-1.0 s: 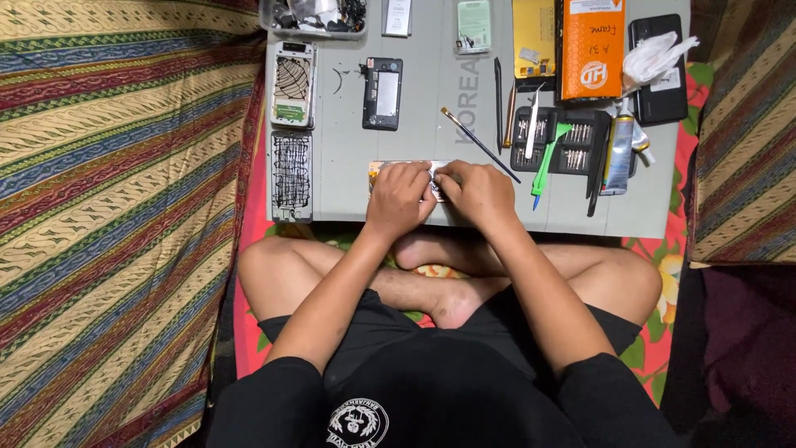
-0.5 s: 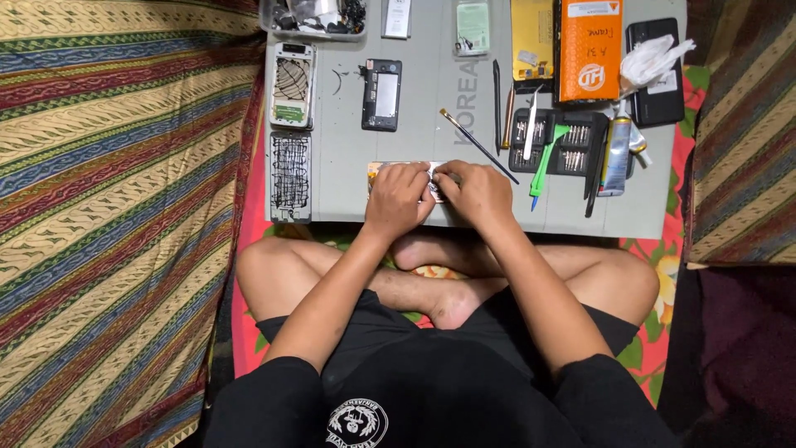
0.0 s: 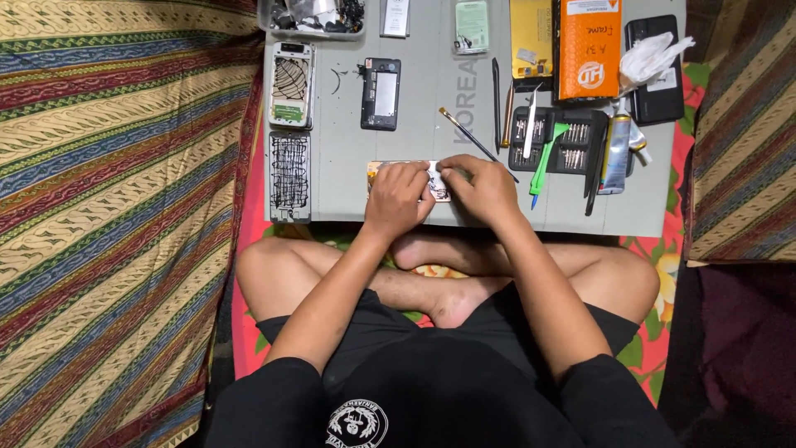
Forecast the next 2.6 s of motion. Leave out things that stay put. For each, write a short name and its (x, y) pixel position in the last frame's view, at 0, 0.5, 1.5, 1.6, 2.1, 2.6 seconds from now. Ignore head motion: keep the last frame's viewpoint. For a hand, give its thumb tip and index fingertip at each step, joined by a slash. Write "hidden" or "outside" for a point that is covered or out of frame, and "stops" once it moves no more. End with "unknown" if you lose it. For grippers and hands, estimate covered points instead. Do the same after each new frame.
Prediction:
right hand: (449, 174)/(444, 167) (450, 186)/(454, 180) stops

